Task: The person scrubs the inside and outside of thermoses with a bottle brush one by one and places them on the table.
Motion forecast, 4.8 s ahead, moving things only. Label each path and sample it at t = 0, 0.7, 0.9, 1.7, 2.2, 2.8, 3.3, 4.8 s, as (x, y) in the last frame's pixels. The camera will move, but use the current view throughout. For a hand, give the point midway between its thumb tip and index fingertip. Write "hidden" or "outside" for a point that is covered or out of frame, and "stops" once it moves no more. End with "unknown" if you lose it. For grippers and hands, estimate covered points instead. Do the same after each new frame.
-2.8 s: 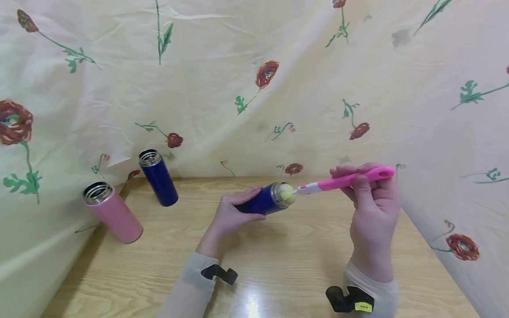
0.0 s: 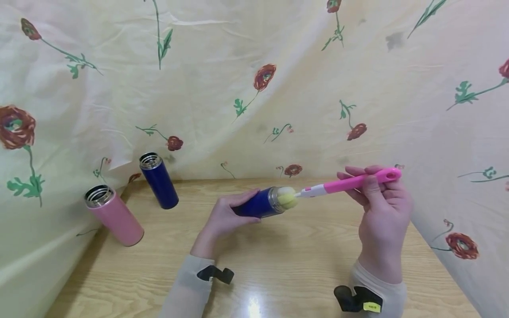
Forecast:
tall blue thermos: (258, 204) (247, 206) (237, 203) (243, 209) (245, 209) (247, 211) (246, 209) (243, 203)
pink-handled sponge bottle brush: (329, 187) (340, 187) (367, 182) (325, 184) (321, 183) (324, 179) (328, 179) (319, 195)
left hand: (268, 206) (257, 207) (245, 204) (250, 210) (251, 211) (253, 213) (252, 211) (249, 207)
right hand: (375, 171) (398, 170) (428, 172) (380, 170) (373, 170) (373, 170) (373, 170) (369, 171)

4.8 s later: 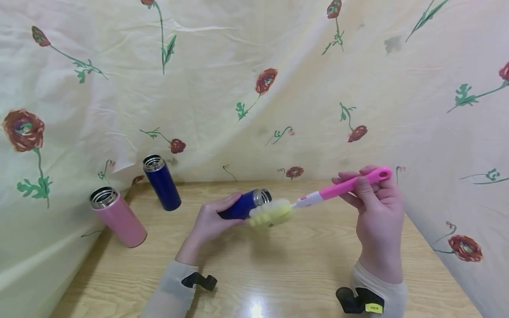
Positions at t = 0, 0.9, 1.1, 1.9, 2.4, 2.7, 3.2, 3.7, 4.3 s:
pink-handled sponge bottle brush: (320, 196) (326, 179) (329, 179) (329, 190) (321, 178) (309, 170) (303, 171) stops
left hand: (251, 209) (254, 212) (256, 212) (253, 205) (249, 197) (245, 182) (247, 184) (243, 181) (249, 182)
right hand: (368, 173) (376, 169) (377, 168) (375, 170) (382, 167) (365, 169) (356, 169) (352, 169) (348, 168)

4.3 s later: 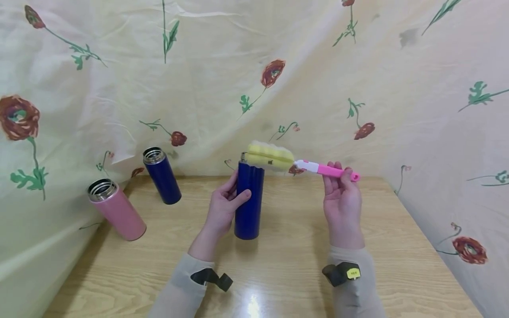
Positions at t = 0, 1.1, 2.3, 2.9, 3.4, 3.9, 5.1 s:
tall blue thermos: (250, 196) (245, 195) (238, 191) (245, 197) (243, 196) (248, 198) (237, 193)
pink-handled sponge bottle brush: (307, 166) (303, 173) (290, 190) (305, 168) (303, 168) (307, 167) (288, 205)
left hand: (252, 178) (246, 175) (240, 172) (248, 178) (249, 179) (251, 181) (241, 174)
right hand: (355, 167) (350, 168) (334, 170) (352, 168) (350, 169) (355, 169) (324, 174)

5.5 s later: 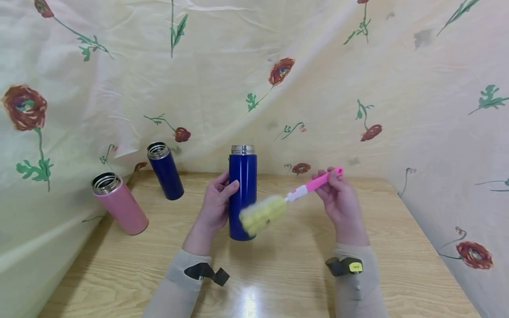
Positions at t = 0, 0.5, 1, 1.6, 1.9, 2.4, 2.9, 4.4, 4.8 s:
tall blue thermos: (243, 193) (250, 199) (252, 197) (249, 195) (246, 194) (241, 190) (243, 192) (252, 198) (248, 198)
pink-handled sponge bottle brush: (295, 194) (311, 170) (313, 169) (313, 168) (302, 181) (291, 206) (295, 197) (317, 168) (306, 179)
left hand: (249, 175) (258, 180) (260, 181) (253, 176) (248, 173) (242, 169) (246, 171) (256, 178) (250, 175)
right hand: (338, 171) (359, 170) (361, 170) (358, 169) (345, 169) (327, 174) (337, 171) (365, 168) (354, 168)

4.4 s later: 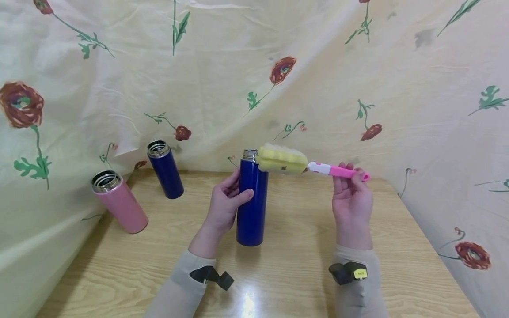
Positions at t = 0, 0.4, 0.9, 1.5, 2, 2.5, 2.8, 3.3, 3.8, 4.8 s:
tall blue thermos: (252, 198) (248, 198) (243, 193) (243, 193) (247, 196) (249, 199) stops
pink-handled sponge bottle brush: (317, 168) (307, 178) (299, 192) (295, 206) (302, 190) (310, 172) (316, 167) stops
left hand: (257, 177) (251, 175) (246, 171) (246, 170) (250, 174) (257, 178) stops
right hand: (366, 168) (355, 168) (344, 170) (334, 174) (347, 169) (360, 167) (366, 167) (368, 166) (372, 165) (365, 163)

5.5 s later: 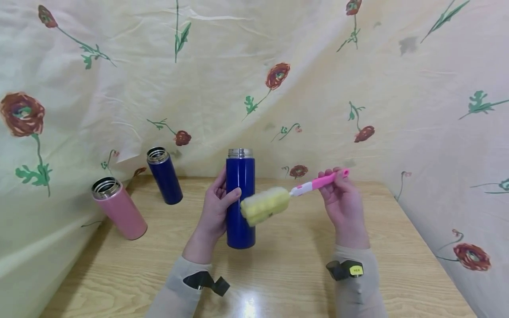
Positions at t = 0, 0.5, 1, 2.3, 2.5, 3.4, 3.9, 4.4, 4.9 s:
tall blue thermos: (240, 199) (238, 195) (248, 202) (251, 205) (251, 205) (244, 200) (243, 195) stops
pink-handled sponge bottle brush: (299, 190) (290, 210) (303, 180) (312, 170) (313, 169) (299, 183) (293, 198) (292, 208) (293, 199)
left hand: (244, 175) (240, 172) (253, 177) (257, 181) (257, 181) (245, 174) stops
right hand: (345, 170) (325, 175) (346, 167) (361, 167) (361, 167) (342, 169) (330, 171) (322, 172) (328, 170)

